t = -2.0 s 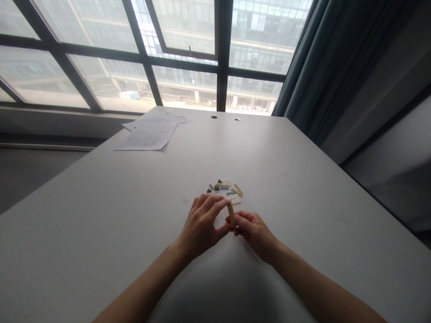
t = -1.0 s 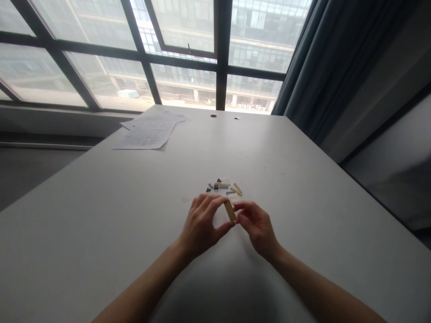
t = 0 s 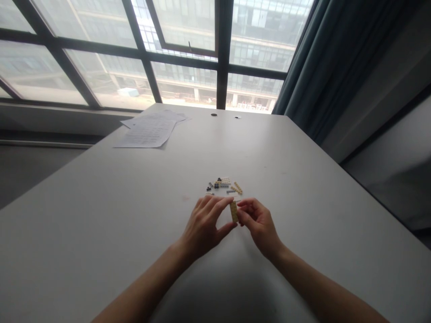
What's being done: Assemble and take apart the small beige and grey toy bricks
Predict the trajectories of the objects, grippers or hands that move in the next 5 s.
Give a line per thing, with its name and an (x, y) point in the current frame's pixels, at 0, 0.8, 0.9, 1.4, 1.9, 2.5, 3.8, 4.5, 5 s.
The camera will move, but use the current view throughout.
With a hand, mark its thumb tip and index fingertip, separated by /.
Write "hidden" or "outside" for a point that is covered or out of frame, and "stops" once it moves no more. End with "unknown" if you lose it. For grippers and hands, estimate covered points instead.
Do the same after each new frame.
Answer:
wide beige toy plate: (234, 212) (232, 211) (231, 212) (236, 220) (232, 219) (228, 216) (225, 221) stops
narrow beige toy strip: (234, 188) (234, 188) (234, 188) (234, 188) (234, 188) (234, 188) (234, 188) (234, 188) (229, 198)
left hand: (234, 221)/(234, 201) (232, 219)/(232, 202) (232, 221)/(231, 203) (236, 233)/(230, 226) (231, 226)/(228, 224) (227, 222)/(229, 218) (225, 227)/(229, 215) (226, 218)/(226, 209) (226, 213)/(225, 199)
right hand: (238, 211)/(240, 207) (235, 217)/(236, 207) (235, 217)/(235, 209) (238, 209)/(241, 206) (233, 216)/(234, 211) (235, 217)/(233, 211) (239, 214)/(235, 204) (238, 190)/(236, 192) (231, 200)/(231, 203)

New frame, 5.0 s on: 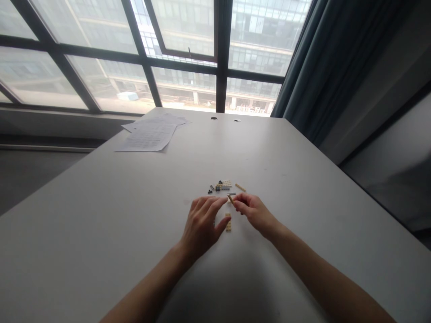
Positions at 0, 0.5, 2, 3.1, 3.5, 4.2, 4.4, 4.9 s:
narrow beige toy strip: (231, 200) (231, 211) (233, 214) (231, 210) (231, 213) (236, 206) (238, 214) (233, 220)
left hand: (228, 215)/(228, 201) (230, 218)/(230, 203) (232, 222)/(231, 205) (231, 219)/(230, 204) (234, 222)/(230, 205) (226, 217)/(228, 207) (229, 227)/(229, 216) (229, 228)/(230, 219)
right hand: (233, 202)/(233, 205) (230, 210)/(230, 216) (235, 213)/(230, 220) (230, 217)/(233, 218) (236, 206)/(232, 214) (237, 208)/(239, 197) (240, 218)/(235, 211) (237, 217)/(232, 215)

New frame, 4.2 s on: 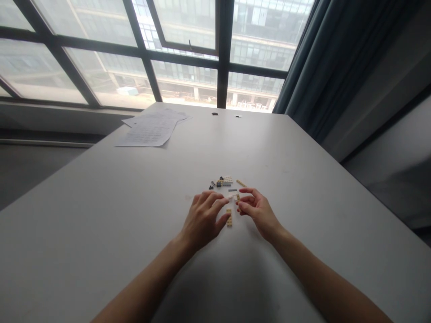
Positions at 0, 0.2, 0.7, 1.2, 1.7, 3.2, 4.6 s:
narrow beige toy strip: (238, 202) (239, 209) (234, 216) (234, 218) (234, 218) (234, 216) hidden
narrow beige toy strip: (242, 184) (242, 184) (242, 184) (242, 184) (242, 184) (242, 184) (232, 206)
left hand: (228, 213)/(229, 203) (230, 222)/(230, 212) (230, 223)/(231, 214) (231, 224)/(232, 215) (232, 224)/(232, 214) (235, 224)/(231, 210) (233, 216)/(231, 198)
right hand: (239, 203)/(240, 192) (241, 214)/(236, 206) (238, 213)/(233, 210) (240, 218)/(235, 217) (238, 220)/(235, 217) (243, 208)/(240, 206) (237, 207)/(237, 209)

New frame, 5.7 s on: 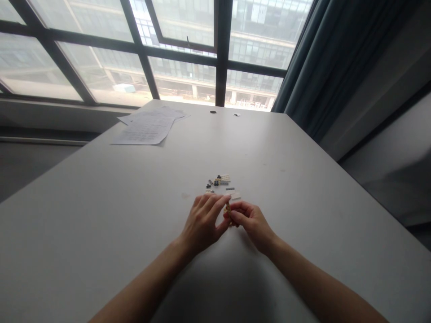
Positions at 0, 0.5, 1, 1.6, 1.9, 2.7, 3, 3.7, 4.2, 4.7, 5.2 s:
narrow beige toy strip: (228, 208) (230, 209) (230, 209) (231, 208) (231, 208) (230, 209) (231, 209) (230, 209) (230, 209) (231, 210) (247, 199)
right hand: (230, 214)/(228, 211) (229, 212)/(225, 217) (230, 212)/(224, 216) (228, 216)/(230, 217) (228, 216)/(231, 215) (230, 214)/(227, 211) (231, 212)/(227, 209) (231, 212)/(230, 207) (231, 213)/(231, 207) (231, 213)/(232, 204) (247, 199)/(248, 190)

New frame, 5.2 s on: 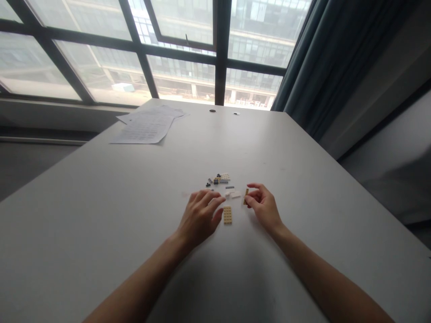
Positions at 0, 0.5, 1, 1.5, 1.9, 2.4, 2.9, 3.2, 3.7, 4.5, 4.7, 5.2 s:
narrow beige toy strip: (246, 197) (237, 209) (233, 213) stops
small grey toy brick: (211, 191) (211, 191) (211, 191) (211, 191) (211, 191) (211, 191) (211, 191) (211, 191) (211, 191) (212, 190) (213, 190) (235, 197)
left hand: (221, 207)/(225, 200) (228, 223)/(233, 221) (228, 223)/(232, 222) (227, 222)/(232, 221) (228, 223)/(233, 221) (229, 220)/(233, 220) (229, 220)/(231, 221) (226, 216)/(228, 212) (204, 194)/(207, 188) (210, 193)/(214, 189) (212, 193)/(214, 190) (231, 199)/(233, 197)
right hand: (246, 197)/(247, 188) (240, 208)/(237, 202) (237, 217)/(235, 219) (239, 214)/(229, 209) (236, 215)/(230, 213) (236, 216)/(230, 212) (236, 216)/(230, 212) (241, 211)/(232, 202) (243, 206)/(236, 196) (244, 206)/(237, 197) (244, 206)/(237, 196) (242, 209)/(243, 197)

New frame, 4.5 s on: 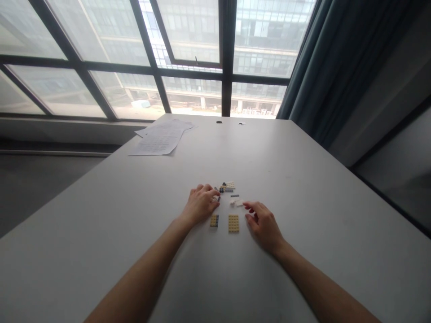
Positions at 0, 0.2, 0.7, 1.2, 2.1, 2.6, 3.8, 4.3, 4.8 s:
small grey toy brick: (219, 198) (219, 199) (238, 205) (242, 213) (245, 216) stops
small grey toy brick: (216, 189) (216, 189) (216, 189) (216, 189) (216, 189) (216, 189) (247, 206) (247, 209) (252, 213)
left hand: (217, 202)/(220, 198) (218, 201)/(221, 198) (236, 208)/(238, 205) (239, 212)/(244, 216) (246, 223)/(245, 217) (217, 191)/(213, 188) (244, 207)/(248, 209) (248, 212)/(251, 215) (243, 223)/(246, 219)
right hand: (250, 215)/(243, 205) (250, 215)/(243, 205) (247, 218)/(247, 206) (246, 215)/(241, 211) (267, 199)/(261, 196) (266, 200)/(262, 198) (252, 209)/(249, 205) (250, 212)/(244, 205) (255, 217)/(249, 217)

